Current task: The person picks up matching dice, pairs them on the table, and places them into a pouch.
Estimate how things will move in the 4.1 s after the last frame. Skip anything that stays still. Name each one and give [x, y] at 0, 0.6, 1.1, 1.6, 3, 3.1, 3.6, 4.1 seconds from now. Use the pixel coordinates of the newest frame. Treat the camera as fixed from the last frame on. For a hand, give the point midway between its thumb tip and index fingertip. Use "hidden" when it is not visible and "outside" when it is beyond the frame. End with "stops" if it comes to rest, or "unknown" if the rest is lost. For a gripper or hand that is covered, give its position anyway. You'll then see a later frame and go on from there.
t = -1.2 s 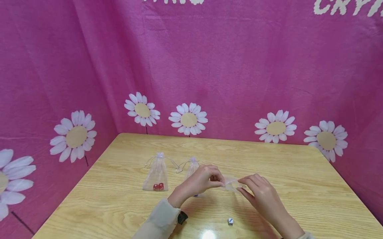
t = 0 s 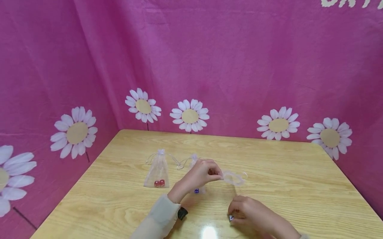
white die with blue pips: [231, 218] [232, 208] [240, 189] [237, 186] hidden hidden hidden hidden
left hand: [223, 175] [222, 176] [222, 177] [224, 179] [218, 174] [216, 173] [206, 163] [203, 162]
right hand: [230, 216] [231, 206] [237, 188] [238, 182] [248, 179] [249, 178] [261, 168] [265, 169]

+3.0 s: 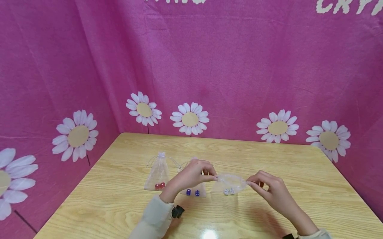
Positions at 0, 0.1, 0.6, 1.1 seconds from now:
left hand: [218, 176] [217, 175] [206, 165] [204, 164]
right hand: [248, 181] [249, 180] [261, 170] [265, 170]

